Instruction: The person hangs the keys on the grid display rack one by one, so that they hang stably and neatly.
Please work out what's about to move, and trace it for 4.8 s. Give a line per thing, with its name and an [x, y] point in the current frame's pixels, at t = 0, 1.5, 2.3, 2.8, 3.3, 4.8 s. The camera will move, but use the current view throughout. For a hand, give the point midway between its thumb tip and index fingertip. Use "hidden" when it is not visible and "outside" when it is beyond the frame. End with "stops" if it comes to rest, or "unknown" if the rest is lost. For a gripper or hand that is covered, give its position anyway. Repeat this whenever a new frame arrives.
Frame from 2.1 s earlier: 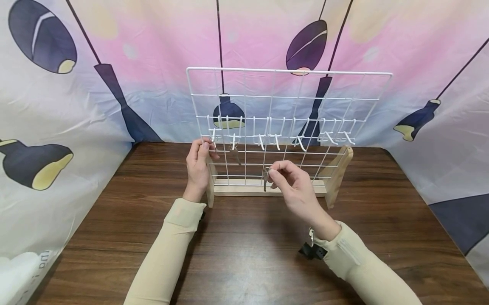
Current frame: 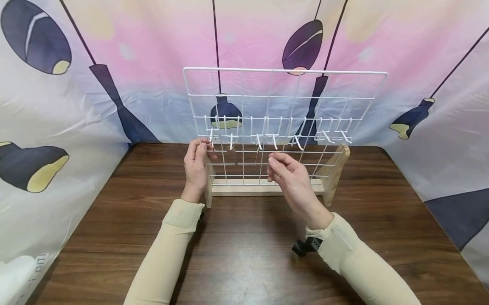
metal key on a ring: [310, 237] [310, 237] [307, 238] [308, 238] [301, 224] [274, 166]
right hand: [263, 161] [306, 225] [303, 229] [306, 226] [299, 217] [274, 157]

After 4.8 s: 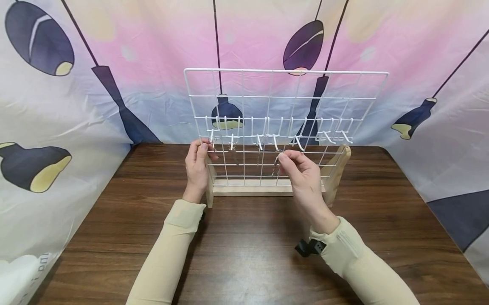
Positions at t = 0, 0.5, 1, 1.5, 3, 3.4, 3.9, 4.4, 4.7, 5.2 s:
metal key on a ring: [275, 166] [276, 164] [277, 161] [274, 153] stops
right hand: [275, 157] [274, 154] [276, 154] [287, 159] [316, 236] [311, 236] [309, 236] [307, 234] stops

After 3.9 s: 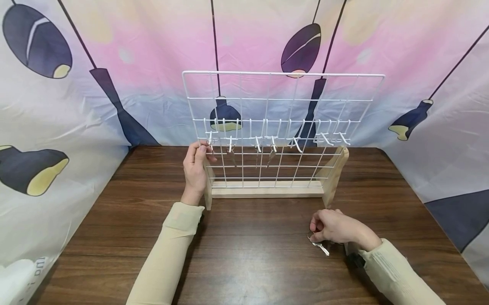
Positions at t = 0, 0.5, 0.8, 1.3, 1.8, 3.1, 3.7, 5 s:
metal key on a ring: [319, 246] [321, 245] [321, 244] [318, 243] [306, 236] [299, 165] [298, 164] [294, 153]
right hand: [308, 237] [305, 236] [303, 235] [302, 235] [297, 229] [298, 155] [298, 156] [323, 238]

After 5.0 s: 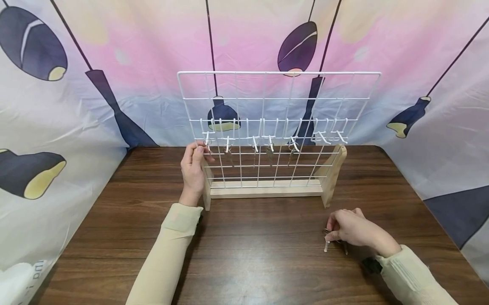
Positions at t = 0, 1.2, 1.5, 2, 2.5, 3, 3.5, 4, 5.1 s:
metal key on a ring: [327, 243] [320, 237] [317, 229] [320, 184] [322, 161] [322, 158] [322, 157] [320, 151] [320, 151]
right hand: [322, 237] [315, 230] [313, 220] [319, 177] [326, 152] [327, 146] [326, 145] [328, 152] [335, 237]

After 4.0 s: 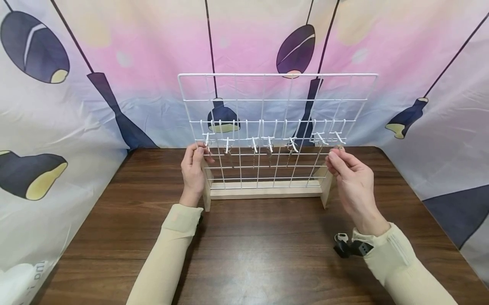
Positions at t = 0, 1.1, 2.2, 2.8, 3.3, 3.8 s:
metal key on a ring: [343, 241] [344, 243] [336, 231] [334, 198] [344, 168] [341, 158]
right hand: [326, 153] [333, 236] [330, 225] [332, 192] [345, 160] [340, 146]

